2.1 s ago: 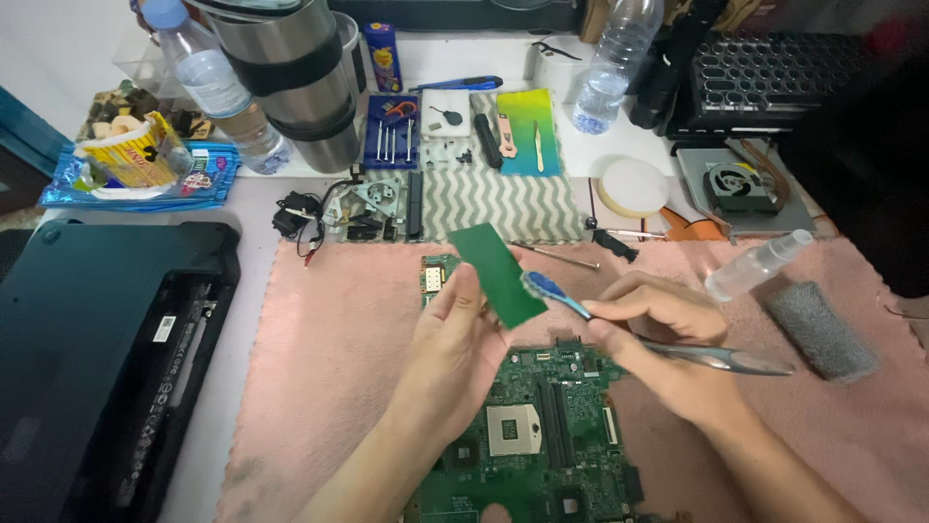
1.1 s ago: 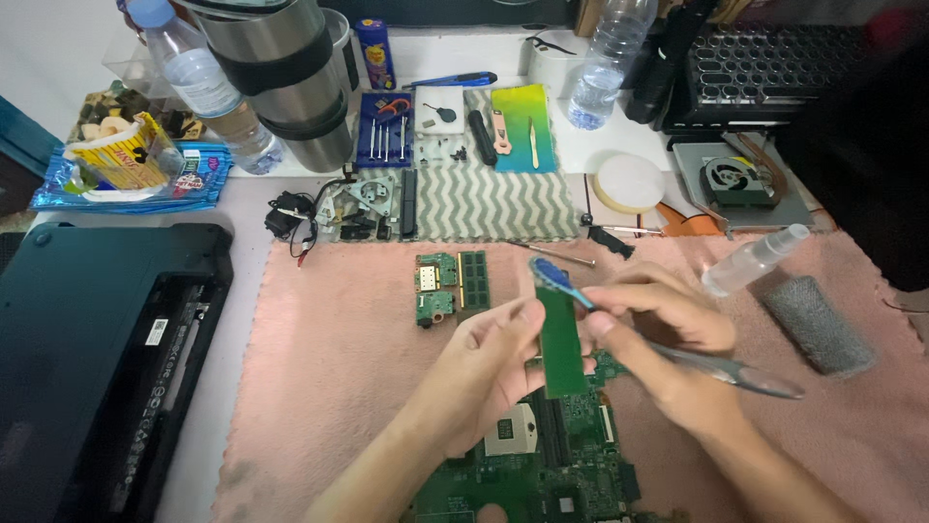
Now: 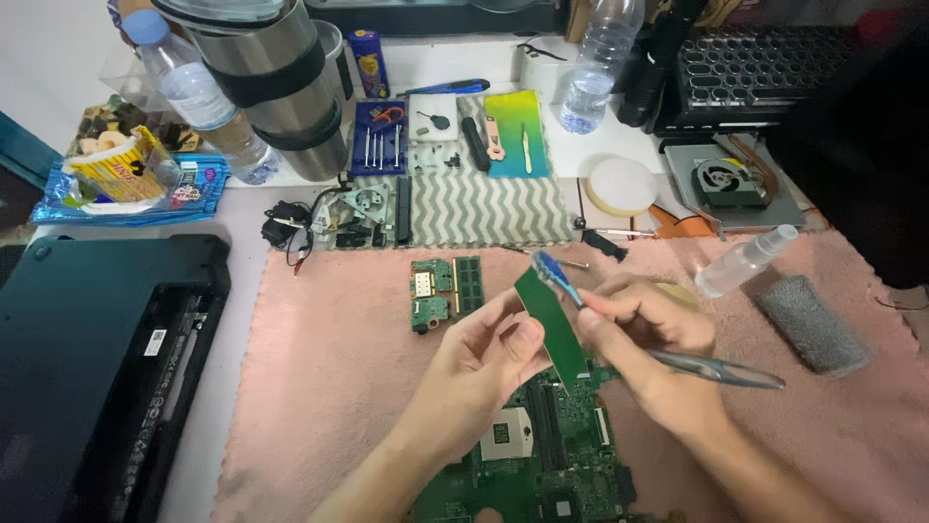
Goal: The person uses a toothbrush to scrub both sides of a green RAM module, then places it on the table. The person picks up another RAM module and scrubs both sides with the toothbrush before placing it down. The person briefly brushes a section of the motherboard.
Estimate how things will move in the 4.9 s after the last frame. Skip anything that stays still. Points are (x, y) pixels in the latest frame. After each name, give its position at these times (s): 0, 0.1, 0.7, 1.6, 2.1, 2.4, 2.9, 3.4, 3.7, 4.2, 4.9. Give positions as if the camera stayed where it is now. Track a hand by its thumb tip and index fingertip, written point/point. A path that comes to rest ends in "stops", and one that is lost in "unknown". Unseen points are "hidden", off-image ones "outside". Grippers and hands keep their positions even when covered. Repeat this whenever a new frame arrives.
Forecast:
small green circuit board: (553, 325) (553, 330) (544, 321) (551, 320) (549, 321) (544, 317) (533, 306) (515, 293) (515, 295) (503, 283) (492, 276)
blue and grey toothbrush: (653, 353) (647, 374) (631, 358) (641, 369) (646, 351) (642, 365) (652, 345) (648, 368) (649, 351) (643, 373) (644, 373)
left hand: (537, 325)/(551, 296) (539, 325)/(559, 281) (527, 319)/(547, 298) (535, 325)/(554, 300) (535, 324)/(519, 344) (529, 319)/(549, 297) (516, 316)/(526, 313) (504, 308)/(518, 272) (502, 304)/(516, 267) (487, 295)/(502, 253) (477, 296)/(482, 274)
right hand: (581, 318)/(575, 319) (575, 346)/(573, 340) (569, 335)/(562, 325) (570, 344)/(562, 323) (578, 323)/(568, 304) (572, 348)/(564, 324) (584, 319)/(574, 298) (579, 353)/(571, 334) (580, 328)/(574, 317) (574, 352)/(565, 339) (569, 355)/(563, 345)

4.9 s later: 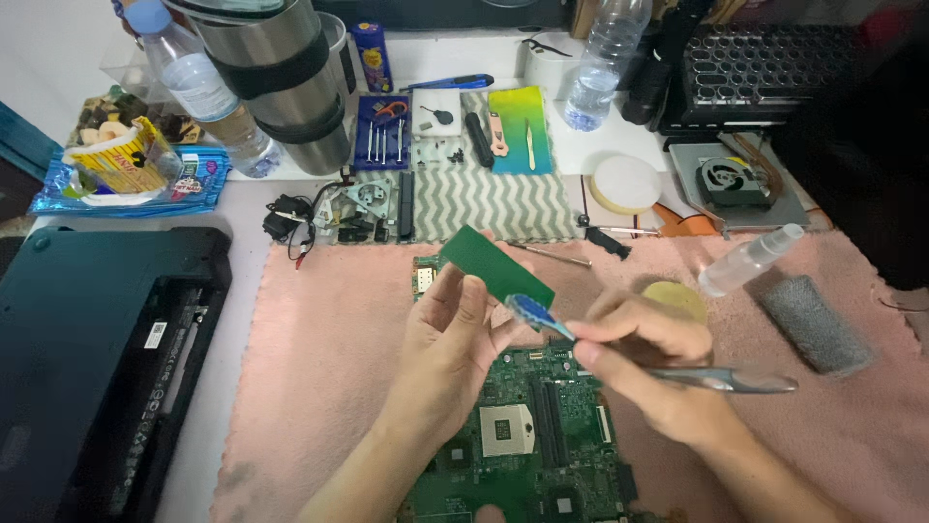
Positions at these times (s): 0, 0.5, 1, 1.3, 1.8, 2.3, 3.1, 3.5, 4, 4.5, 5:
small green circuit board: (496, 272) (486, 271) (489, 271) (496, 274) (498, 286) (490, 288) (520, 309) (542, 317) (541, 318) (528, 327) (529, 341)
blue and grey toothbrush: (649, 370) (652, 345) (653, 353) (658, 337) (684, 345) (676, 346) (681, 341) (659, 340) (673, 342) (690, 327) (688, 331)
left hand: (482, 291)/(487, 270) (469, 282)/(481, 234) (474, 282)/(485, 235) (476, 281)/(487, 264) (460, 267)/(515, 251) (464, 265)/(514, 254) (500, 270)/(561, 275) (508, 288)/(565, 285) (511, 290)/(561, 296) (503, 287)/(557, 283) (508, 294)/(560, 306)
right hand: (573, 352)/(568, 341) (581, 322)/(577, 320) (580, 331)/(578, 328) (592, 309)/(585, 304) (612, 310)/(605, 292) (607, 310)/(600, 294) (614, 304)/(607, 286) (593, 309)/(583, 288) (603, 308)/(597, 288) (612, 305)/(603, 293) (600, 316)/(592, 303)

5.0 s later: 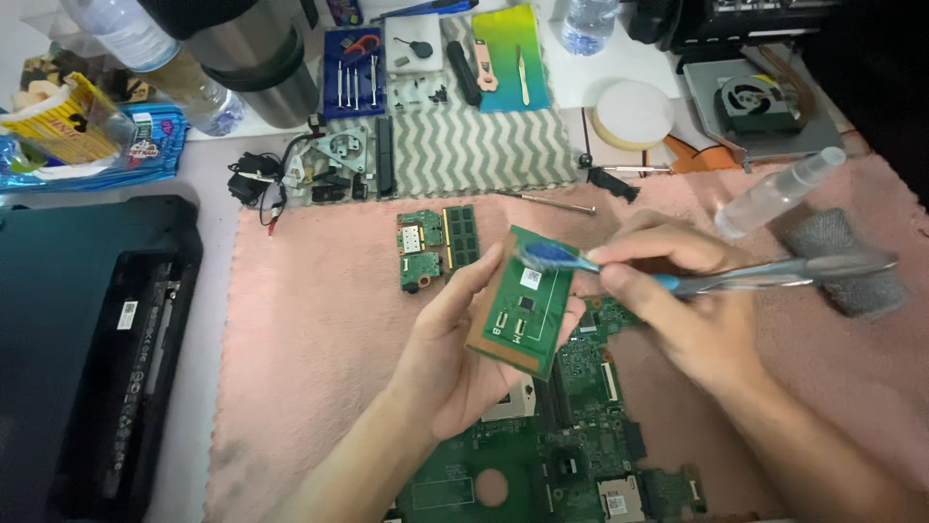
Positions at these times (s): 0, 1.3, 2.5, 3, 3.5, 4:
small green circuit board: (524, 302) (544, 332) (572, 298) (569, 287) (550, 277) (542, 267)
blue and grey toothbrush: (703, 283) (730, 295) (695, 322) (685, 315) (686, 306) (715, 298)
left hand: (497, 252)/(557, 262) (533, 274)/(605, 307) (570, 324)/(547, 248) (561, 321)/(528, 255) (531, 299)/(507, 236) (527, 294)/(505, 225)
right hand: (602, 271)/(593, 258) (627, 278)/(622, 277) (597, 298)/(588, 281) (587, 304)/(583, 299) (603, 280)/(595, 275) (631, 254)/(617, 245)

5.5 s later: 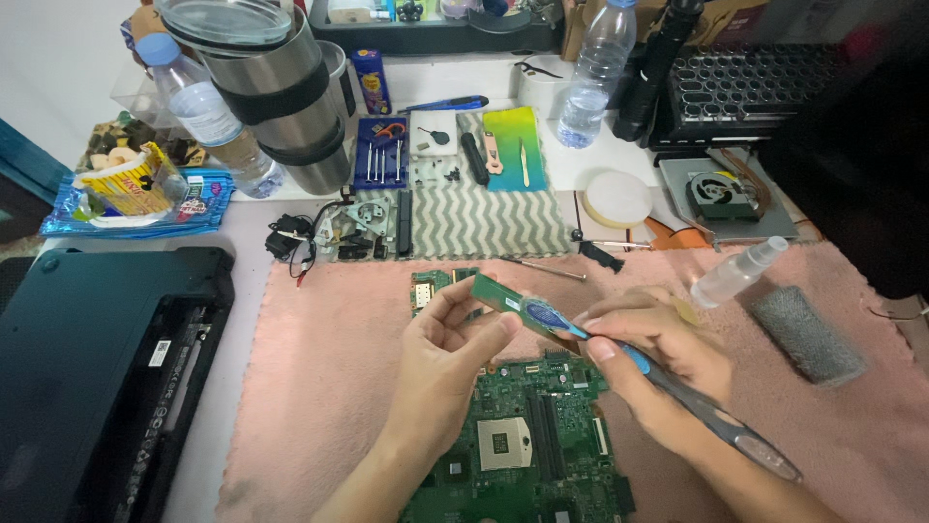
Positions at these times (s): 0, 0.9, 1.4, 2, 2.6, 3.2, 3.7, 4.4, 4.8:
small green circuit board: (524, 312) (555, 341) (556, 346) (559, 349) (559, 348) (560, 350) (551, 340) (547, 332) (542, 330)
blue and grey toothbrush: (658, 376) (650, 369) (647, 360) (659, 347) (656, 375) (656, 368) (656, 361) (660, 352) (659, 342)
left hand: (511, 321)/(491, 284) (540, 357)/(519, 303) (540, 353)/(533, 303) (545, 361)/(533, 308) (549, 362)/(540, 302) (551, 364)/(539, 311) (540, 354)/(530, 306) (534, 345)/(522, 298) (529, 339)/(518, 293)
right hand: (592, 337)/(590, 331) (577, 345)/(574, 341) (572, 339)/(570, 340) (590, 320)/(592, 334) (578, 354)/(580, 352) (580, 340)/(584, 345) (586, 344)/(590, 351) (583, 341)/(584, 355) (587, 322)/(591, 340)

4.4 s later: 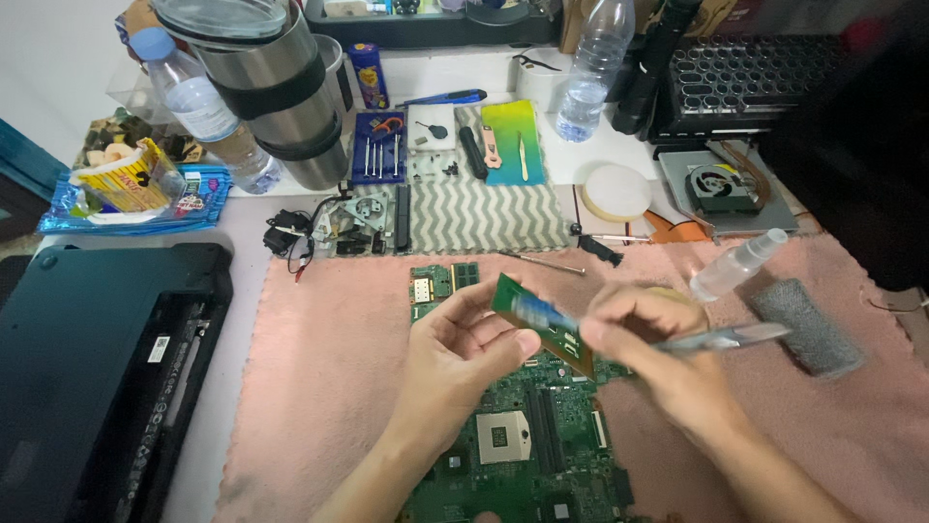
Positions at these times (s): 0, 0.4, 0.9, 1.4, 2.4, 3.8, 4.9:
small green circuit board: (544, 325) (539, 323) (537, 322) (530, 314) (522, 311) (516, 304) (507, 306)
blue and grey toothbrush: (658, 344) (657, 335) (660, 350) (660, 350) (659, 352) (654, 369) (656, 362)
left hand: (532, 339)/(520, 292) (527, 333)/(516, 287) (522, 330)/(508, 289) (514, 325)/(497, 281) (513, 319)/(496, 281) (509, 322)/(491, 271) (494, 315)/(485, 269)
right hand: (581, 334)/(582, 348) (585, 316)/(589, 333) (584, 334)/(605, 358) (584, 338)/(599, 362) (583, 329)/(598, 359) (578, 346)/(593, 366) (582, 327)/(593, 350)

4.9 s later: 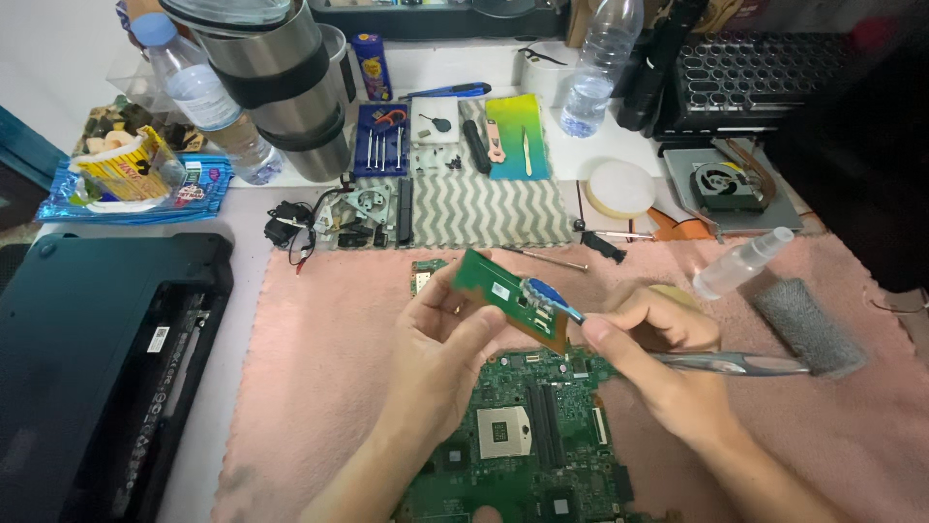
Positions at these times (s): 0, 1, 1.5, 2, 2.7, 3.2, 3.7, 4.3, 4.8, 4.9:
small green circuit board: (511, 301) (500, 300) (488, 296) (502, 300) (506, 303) (504, 303) (495, 297) (501, 299) (485, 294) (504, 303)
left hand: (498, 310)/(489, 264) (484, 302)/(485, 282) (473, 300)/(477, 255) (489, 302)/(486, 277) (489, 302)/(489, 281) (492, 303)/(486, 286) (485, 296)/(489, 276) (489, 303)/(491, 267) (476, 302)/(471, 259) (498, 312)/(490, 273)
right hand: (586, 323)/(596, 346) (579, 331)/(600, 361) (598, 329)/(627, 361) (592, 325)/(618, 357) (588, 332)/(625, 367) (593, 335)/(634, 369) (583, 344)/(613, 373) (579, 330)/(612, 367) (590, 335)/(620, 366) (587, 327)/(602, 353)

